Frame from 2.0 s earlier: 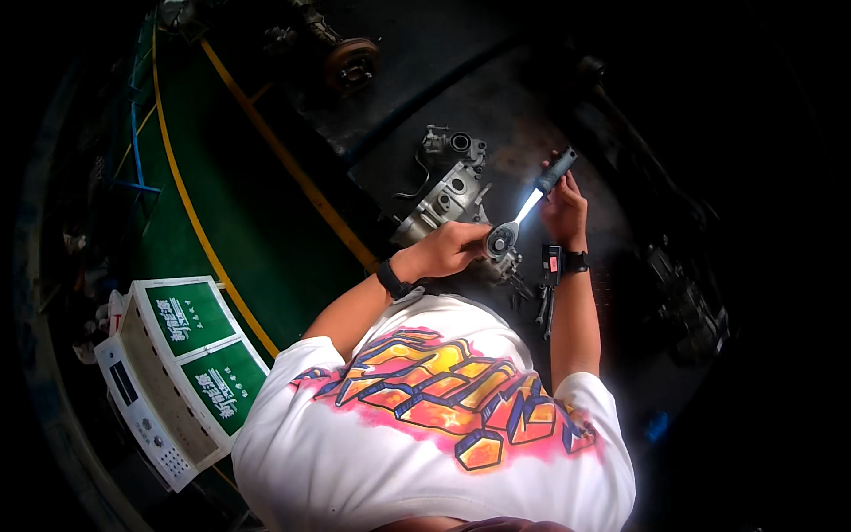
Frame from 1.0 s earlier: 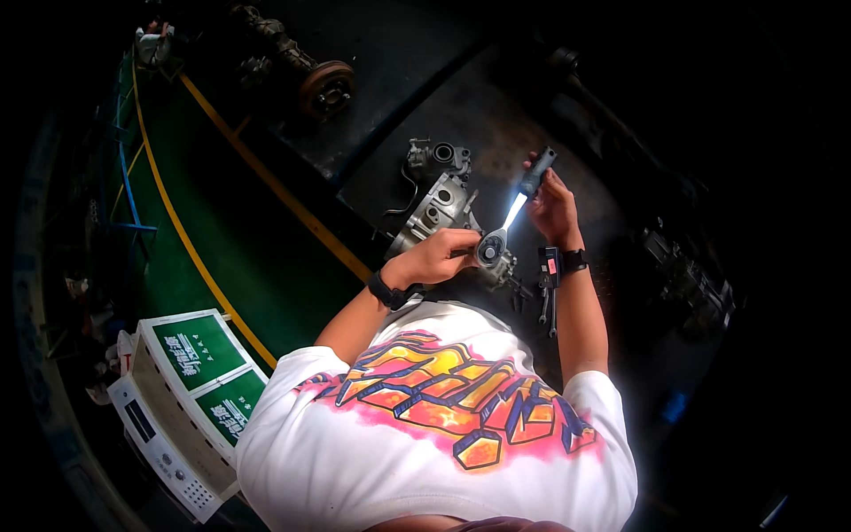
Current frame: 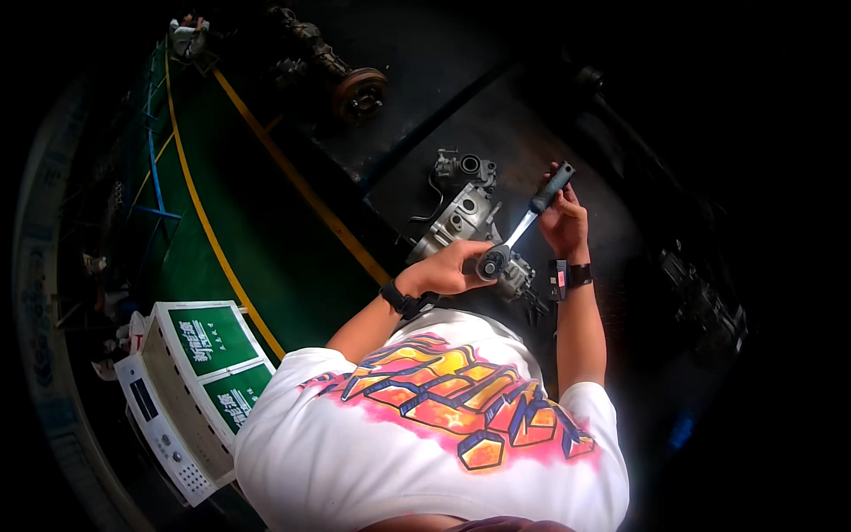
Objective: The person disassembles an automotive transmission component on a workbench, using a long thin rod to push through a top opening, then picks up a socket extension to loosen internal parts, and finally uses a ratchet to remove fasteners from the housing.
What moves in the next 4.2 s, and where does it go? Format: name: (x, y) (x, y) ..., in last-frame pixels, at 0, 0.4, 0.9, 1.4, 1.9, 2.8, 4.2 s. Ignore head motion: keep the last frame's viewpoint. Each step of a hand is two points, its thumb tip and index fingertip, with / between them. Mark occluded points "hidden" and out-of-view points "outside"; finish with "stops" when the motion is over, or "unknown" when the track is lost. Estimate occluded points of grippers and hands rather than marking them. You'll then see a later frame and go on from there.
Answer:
ratchet wrench with socket extension: (527, 221) (537, 237) (538, 249) (559, 233) (553, 255) (556, 217) (535, 269)
left hand: (491, 284)/(497, 270) (484, 263)/(495, 252) (487, 255)/(494, 239) (507, 227)/(515, 218) (510, 240)/(519, 229) (513, 247)/(523, 242) (490, 247)/(517, 236)
right hand: (558, 195)/(554, 165) (575, 236)/(585, 217) (576, 265)/(595, 248) (592, 254)/(613, 243) (578, 281)/(599, 275) (588, 203)/(585, 194) (558, 300)/(572, 284)

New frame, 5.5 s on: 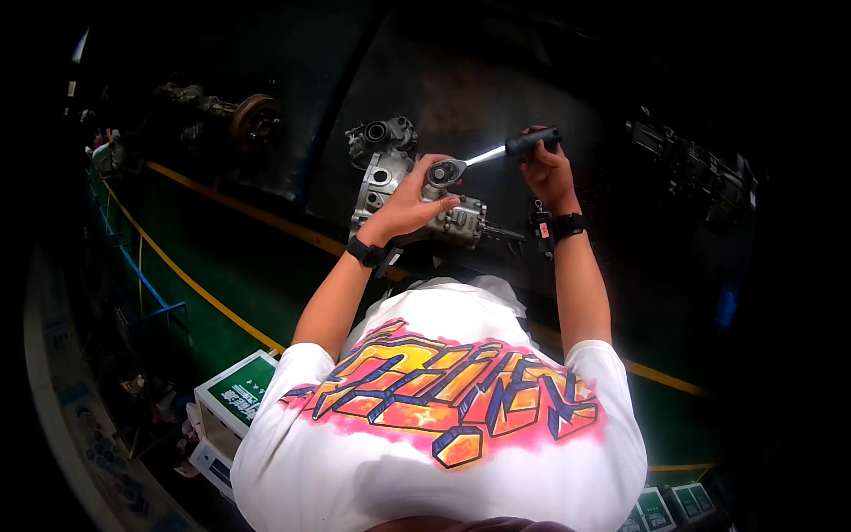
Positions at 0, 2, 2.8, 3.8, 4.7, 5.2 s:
ratchet wrench with socket extension: (492, 154) (511, 141) (517, 136) (519, 142) (507, 148) (528, 156)
left hand: (452, 201)/(454, 171) (452, 176)/(456, 163) (490, 204)/(484, 193) (461, 179)/(469, 159) (457, 169)/(458, 154) (476, 181)/(475, 173)
right hand: (538, 141)/(532, 127) (556, 142)/(555, 119) (551, 90)/(532, 83) (562, 131)/(564, 111) (559, 149)/(561, 137) (581, 147)/(572, 133)

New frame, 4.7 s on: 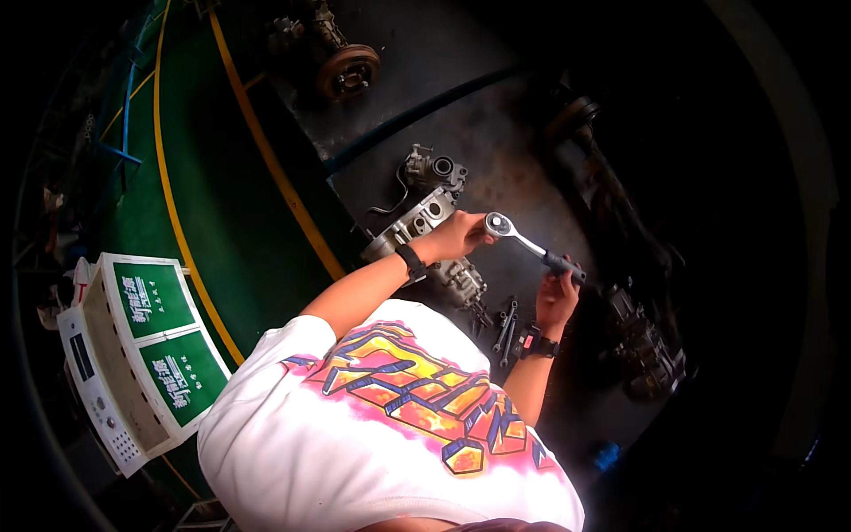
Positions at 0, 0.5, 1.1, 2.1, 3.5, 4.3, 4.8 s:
ratchet wrench with socket extension: (535, 249) (542, 263) (505, 251) (514, 247) (516, 264) (519, 286) (524, 293)
left hand: (491, 239)/(499, 229) (498, 257)/(500, 251) (473, 223)/(471, 217) (470, 225)/(478, 217) (471, 238)/(480, 233) (481, 258)/(490, 255) (484, 261)/(492, 258)
right hand: (568, 273)/(573, 265) (579, 279)/(579, 267) (528, 291)/(542, 279) (546, 275)/(551, 267) (547, 292)/(549, 285) (548, 316)/(553, 309) (552, 322)/(556, 313)

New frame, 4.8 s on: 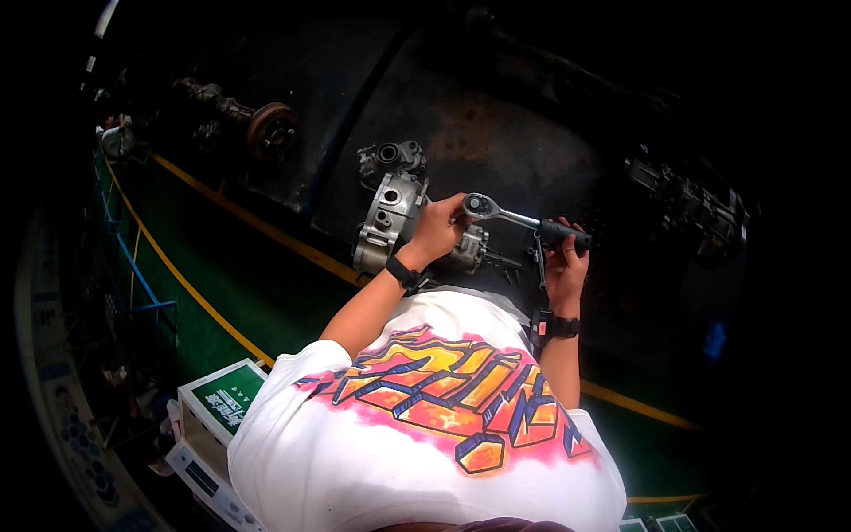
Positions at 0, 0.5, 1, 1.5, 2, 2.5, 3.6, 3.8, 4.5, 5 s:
ratchet wrench with socket extension: (527, 222) (515, 245) (512, 254) (538, 223) (534, 188) (516, 175) (507, 175) (521, 184) (533, 186) (511, 171)
left hand: (469, 215)/(475, 207) (467, 216)/(474, 207) (469, 222)/(478, 216) (495, 210)/(497, 199) (490, 226)/(498, 214) (480, 229)/(494, 221) (481, 234)/(491, 228) (477, 229)/(488, 223) (490, 223)/(498, 215) (486, 228)/(495, 218)
right hand: (572, 235)/(573, 223) (539, 290)/(559, 272) (525, 298)/(543, 281) (563, 254)/(573, 238) (566, 159)/(566, 150) (531, 133)/(526, 127) (531, 121)/(506, 121) (563, 148)/(543, 140) (576, 153)/(559, 146) (515, 113)/(495, 117)

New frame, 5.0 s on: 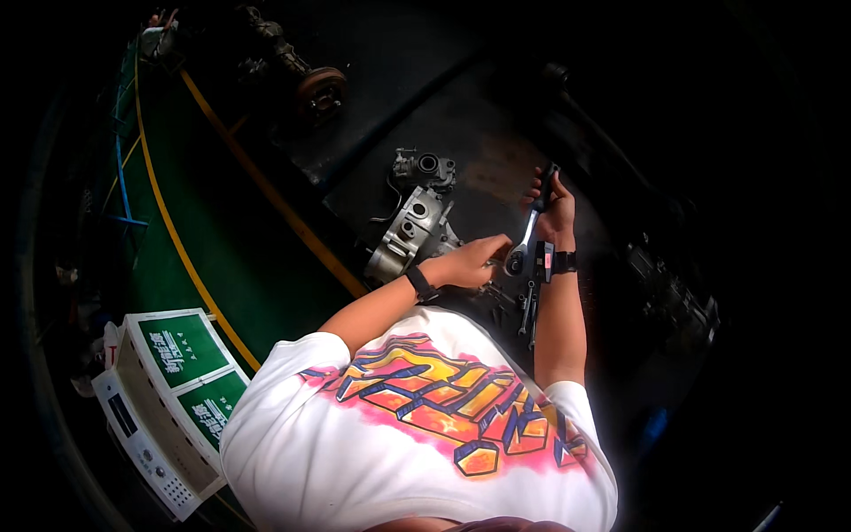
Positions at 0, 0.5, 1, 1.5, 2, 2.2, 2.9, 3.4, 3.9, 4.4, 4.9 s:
ratchet wrench with socket extension: (533, 221) (519, 226) (504, 213) (496, 200) (495, 197) (498, 196) (517, 207) (528, 242) (529, 251) (530, 225) (534, 240)
left hand: (498, 264)/(510, 258) (516, 273)/(507, 257) (520, 272)/(507, 261) (514, 270)/(503, 262) (510, 267)/(500, 259) (517, 260)/(503, 257) (502, 239)/(502, 260) (481, 274)/(500, 232) (479, 240)/(489, 236) (484, 261)/(498, 254) (478, 258)/(489, 249)
right hand: (556, 172)/(537, 169) (543, 177)/(531, 181) (534, 175)/(540, 183) (522, 175)/(553, 182) (522, 176)/(558, 188) (527, 176)/(562, 187) (552, 200)/(572, 212) (564, 222)/(578, 225) (574, 274)/(572, 269) (569, 198)/(558, 190) (578, 228)/(568, 222)

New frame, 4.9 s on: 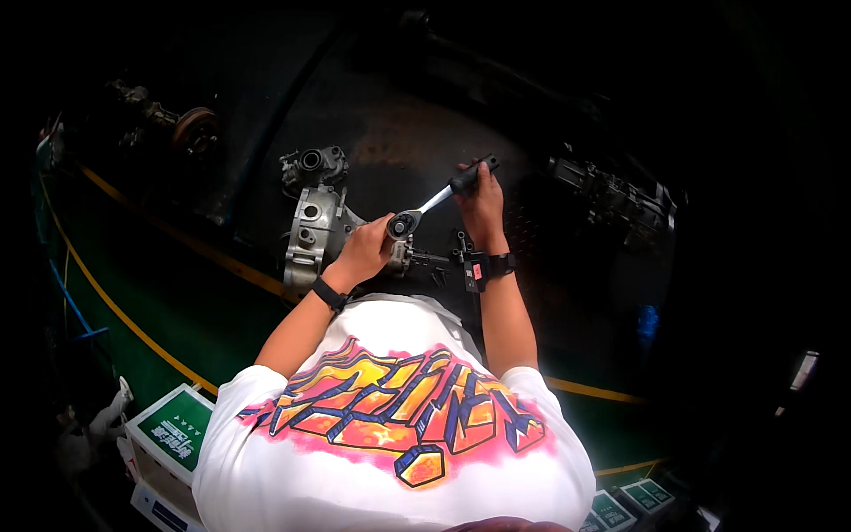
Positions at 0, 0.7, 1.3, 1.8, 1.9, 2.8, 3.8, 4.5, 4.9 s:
ratchet wrench with socket extension: (441, 196) (436, 174) (428, 161) (430, 163) (431, 163) (448, 163) (443, 160) (437, 163) (434, 162)
left hand: (389, 235)/(397, 222) (470, 274)/(458, 264) (451, 237)/(441, 250) (441, 266)/(452, 254) (446, 268)/(454, 255) (453, 255)/(458, 249) (436, 259)/(441, 246) (443, 266)/(459, 243) (436, 268)/(449, 247)
right hand: (485, 165)/(473, 163) (486, 168)/(480, 170) (472, 160)/(480, 168) (481, 162)/(476, 167) (484, 162)/(478, 166) (496, 166)/(490, 174) stops

